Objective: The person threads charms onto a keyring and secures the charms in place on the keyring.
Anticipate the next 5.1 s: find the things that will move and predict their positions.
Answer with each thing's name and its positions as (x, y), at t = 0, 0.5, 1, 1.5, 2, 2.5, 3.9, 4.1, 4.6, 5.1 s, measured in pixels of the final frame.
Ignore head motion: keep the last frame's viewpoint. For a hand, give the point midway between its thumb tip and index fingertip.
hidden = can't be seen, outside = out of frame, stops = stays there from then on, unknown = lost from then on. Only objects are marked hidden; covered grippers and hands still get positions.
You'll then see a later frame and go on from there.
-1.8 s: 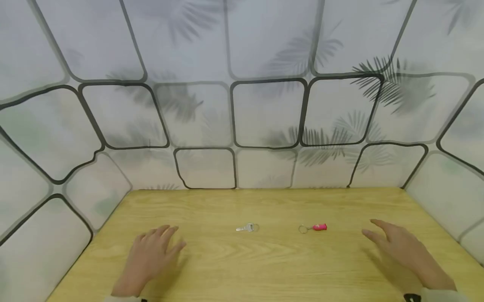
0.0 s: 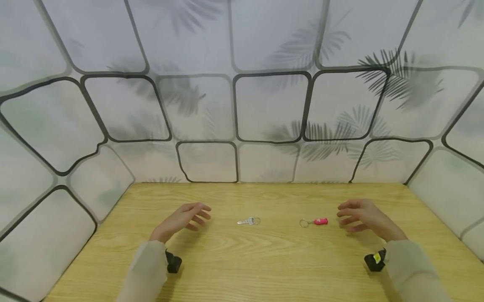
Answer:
left hand: (208, 207) (213, 210) (220, 209) (224, 208) (230, 210) (236, 213) (242, 218) (242, 219) (242, 220) (246, 218)
right hand: (338, 210) (334, 208) (329, 207) (324, 209) (322, 212) (323, 216) (322, 219) stops

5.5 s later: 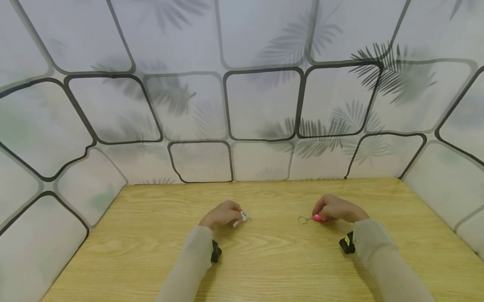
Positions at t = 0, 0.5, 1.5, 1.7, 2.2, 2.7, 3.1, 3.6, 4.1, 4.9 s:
pink charm keychain: (315, 218) (317, 219) (317, 221) (317, 217) (321, 218) (326, 218) (328, 219) (326, 217) (323, 218) (309, 220)
right hand: (316, 219) (320, 218) (318, 223) (320, 221) (314, 216) (316, 215) (314, 214) (312, 214) (310, 215) (300, 217)

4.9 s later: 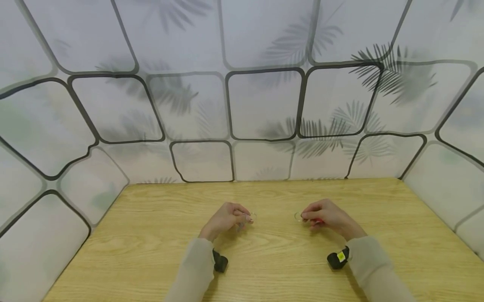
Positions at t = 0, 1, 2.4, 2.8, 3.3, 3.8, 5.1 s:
silver key with ring: (246, 220) (253, 224) (263, 228) (265, 228) stops
pink charm keychain: (309, 220) (297, 223) (289, 228) (289, 229) (289, 230) (291, 228) (293, 223)
left hand: (250, 216) (258, 218) (268, 221) stops
right hand: (301, 216) (290, 219) (280, 225) (279, 226) (279, 226) (281, 224) (282, 219)

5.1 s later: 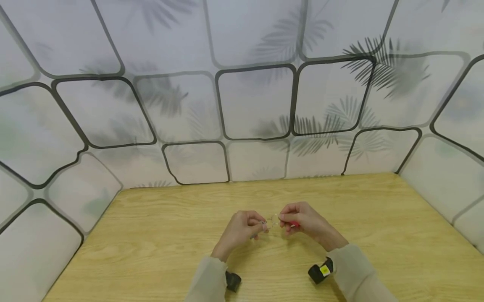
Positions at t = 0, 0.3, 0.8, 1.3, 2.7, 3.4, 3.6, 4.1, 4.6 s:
right hand: (279, 219) (277, 217) (275, 219) (277, 221) (277, 222) (274, 217) (273, 217) (269, 220) (276, 219)

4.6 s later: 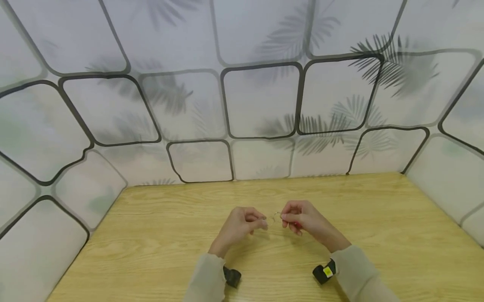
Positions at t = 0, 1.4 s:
silver key with ring: (265, 221) (261, 208)
pink charm keychain: (287, 221) (291, 208)
left hand: (265, 221) (250, 207)
right hand: (281, 218) (295, 206)

